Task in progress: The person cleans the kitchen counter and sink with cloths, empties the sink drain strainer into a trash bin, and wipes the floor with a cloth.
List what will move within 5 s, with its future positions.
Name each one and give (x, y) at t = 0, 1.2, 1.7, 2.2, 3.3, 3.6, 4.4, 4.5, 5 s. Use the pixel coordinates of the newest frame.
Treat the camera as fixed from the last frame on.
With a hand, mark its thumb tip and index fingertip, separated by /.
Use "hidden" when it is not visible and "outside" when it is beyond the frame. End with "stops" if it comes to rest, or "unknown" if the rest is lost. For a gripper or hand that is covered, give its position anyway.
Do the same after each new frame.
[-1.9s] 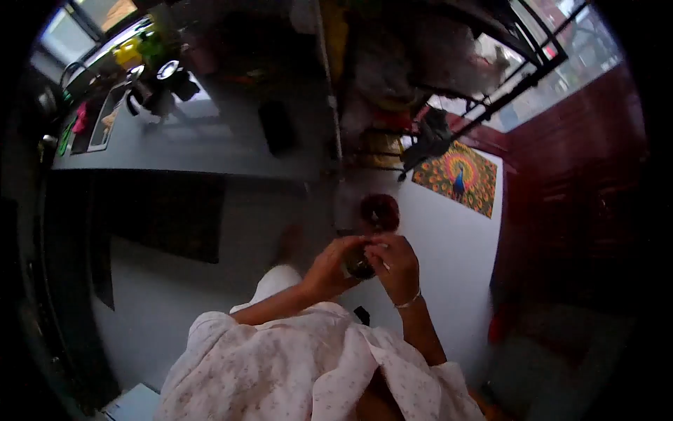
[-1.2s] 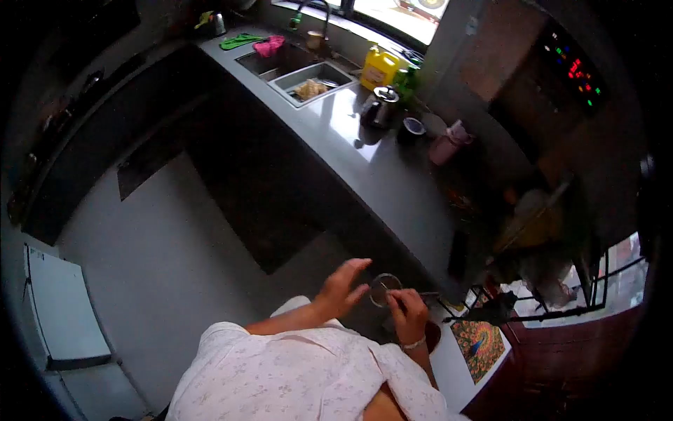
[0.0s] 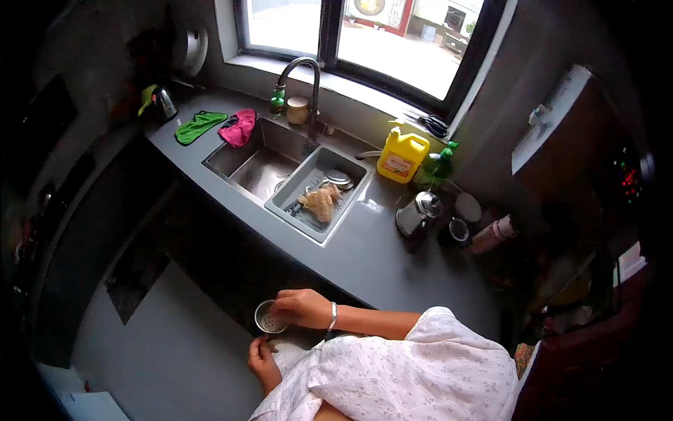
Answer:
round metal sink strainer: (270, 317) (276, 181) (291, 199) (285, 189) stops
pink and grey cloth: (239, 127) (239, 127) (239, 127) (239, 127) (230, 122) (220, 135) (203, 159) (207, 165) (231, 189)
green cloth: (199, 126) (199, 126) (199, 126) (199, 126) (198, 118) (203, 127) (210, 109) stops
left hand: (264, 343)/(265, 336) (205, 175)/(208, 174) (213, 169)/(217, 168) (205, 127)/(208, 125) (206, 118)/(207, 111) (203, 131)/(211, 123) (210, 119)/(213, 109) (206, 136)/(211, 126) (218, 187)/(231, 177)
right hand: (280, 317)/(274, 312) (269, 181)/(273, 181) (285, 200)/(291, 201) (242, 132)/(247, 124) (217, 124)/(224, 115) (207, 136)/(209, 128) (180, 166)/(182, 154) (182, 173)/(183, 160) (210, 197)/(214, 187)

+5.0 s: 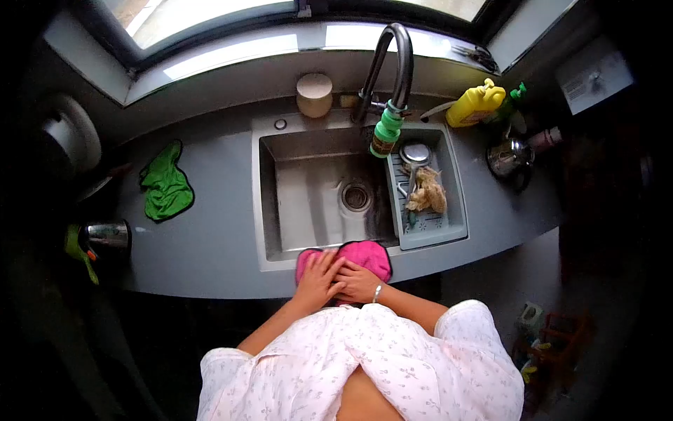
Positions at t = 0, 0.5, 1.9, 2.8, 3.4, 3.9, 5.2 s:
pink and grey cloth: (345, 265) (367, 238) (198, 68) (279, 52) (235, 208) (235, 205) (231, 258)
green cloth: (165, 184) (165, 184) (165, 184) (165, 184) (165, 185) (198, 156) (209, 152)
left hand: (343, 283)/(341, 257) (332, 267)/(328, 241) (237, 192)/(231, 173) (234, 191)/(229, 171) (181, 195)/(167, 181) (201, 170)/(191, 156) (228, 272)/(220, 260)
right hand: (336, 297)/(326, 284) (376, 223)/(373, 224) (169, 78)/(176, 58) (265, 50)/(264, 43) (232, 231)/(223, 223) (228, 226)/(218, 215) (244, 290)/(231, 283)

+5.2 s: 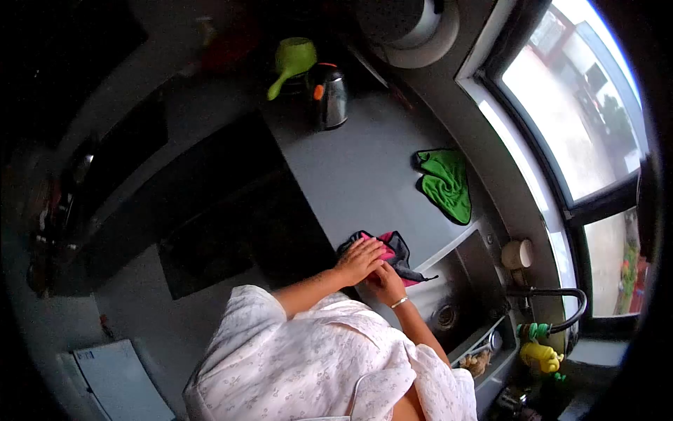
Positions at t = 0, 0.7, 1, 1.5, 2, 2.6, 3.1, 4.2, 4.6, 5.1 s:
pink and grey cloth: (384, 256) (399, 321) (411, 332) (415, 354) (427, 407) outside outside outside outside outside
left hand: (379, 263)/(383, 250) (379, 318)/(389, 306) (381, 328)/(398, 316) (382, 345)/(409, 341) (412, 388)/(428, 396) (431, 420)/outside outside outside outside outside
right hand: (368, 283)/(368, 268) (368, 328)/(373, 320) (375, 324)/(381, 318) (382, 340)/(392, 335) (396, 401)/(405, 397) outside outside outside outside outside

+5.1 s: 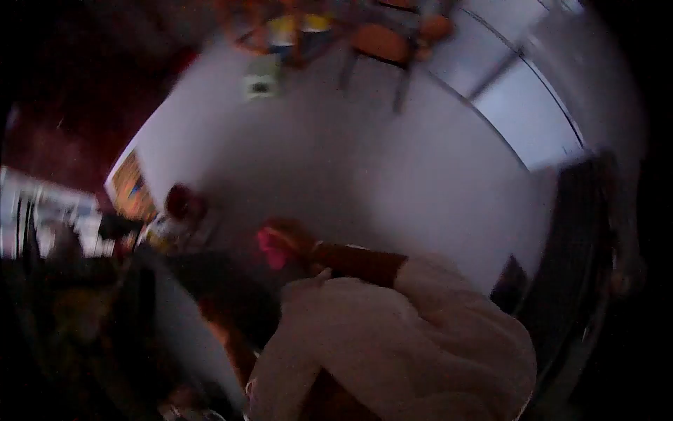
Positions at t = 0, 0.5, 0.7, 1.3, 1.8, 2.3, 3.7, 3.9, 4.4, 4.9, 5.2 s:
pink and grey cloth: (277, 248) (239, 236) (222, 222) (189, 245) (183, 329) (184, 330) (196, 327) stops
left hand: (207, 293)/(203, 283) (218, 241)/(216, 235) (197, 239)/(197, 236) (177, 277)/(168, 274) (179, 336)/(174, 344) (180, 314)/(181, 329) (132, 201)/(126, 203) (117, 149)/(114, 150) (119, 166)/(121, 167) (123, 186)/(124, 188) (115, 189)/(117, 193)
right hand: (267, 231)/(262, 234) (221, 221)/(222, 230) (211, 198)/(210, 206) (177, 212)/(180, 217) (141, 225)/(144, 231) (82, 215)/(87, 222) (106, 157)/(110, 161) (111, 136)/(116, 139) (94, 148)/(98, 152) (18, 176)/(19, 181) (16, 225)/(15, 229)

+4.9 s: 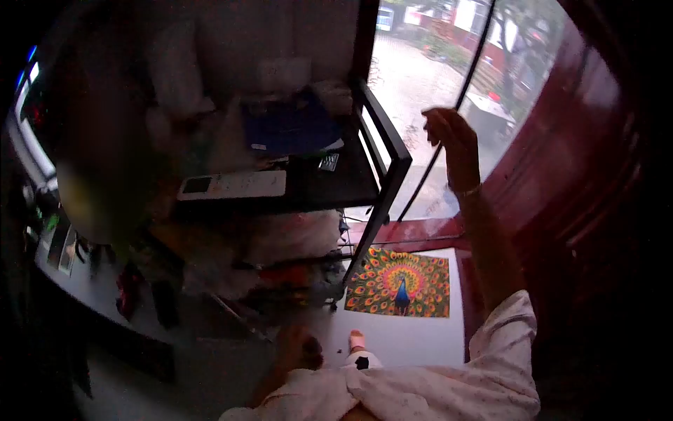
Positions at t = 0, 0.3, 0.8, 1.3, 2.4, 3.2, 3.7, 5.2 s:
blue-grey rag: (324, 284) (324, 284) (326, 286) (322, 282) (337, 325) hidden outside hidden
left hand: (304, 331)/(304, 329) (332, 307)/(328, 304) (323, 295)/(311, 292) (319, 294)/(301, 292) (332, 371)/(335, 349) unknown
right hand: (435, 116)/(424, 116) (341, 74)/(334, 68) (287, 82)/(288, 77) (328, 64)/(316, 56) (344, 321)/(333, 321) unknown

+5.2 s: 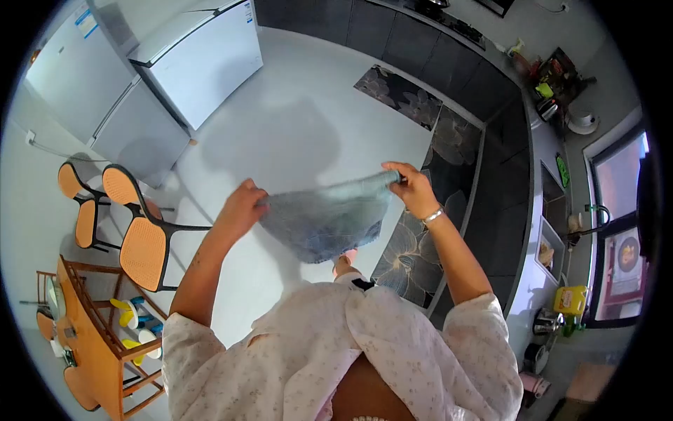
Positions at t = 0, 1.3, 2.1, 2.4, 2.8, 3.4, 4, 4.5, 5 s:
blue-grey rag: (324, 218) (322, 5) (332, 57) (326, 50) (315, 27) (306, 15) (294, 23) (305, 45) (307, 65)
left hand: (264, 213)/(264, 198) (290, 4)/(299, 11) (317, 62)/(312, 66) (314, 48)/(315, 50) (305, 20)/(304, 22) (293, 11)/(293, 13) (287, 16)/(289, 17) (309, 37)/(315, 35) (299, 66)/(305, 61)
right hand: (390, 186)/(385, 166) outside (351, 50)/(348, 53) (350, 56)/(344, 60) (333, 34)/(335, 38) (321, 19)/(321, 21) (299, 28)/(302, 30) (304, 55)/(312, 57) (294, 73)/(298, 69)

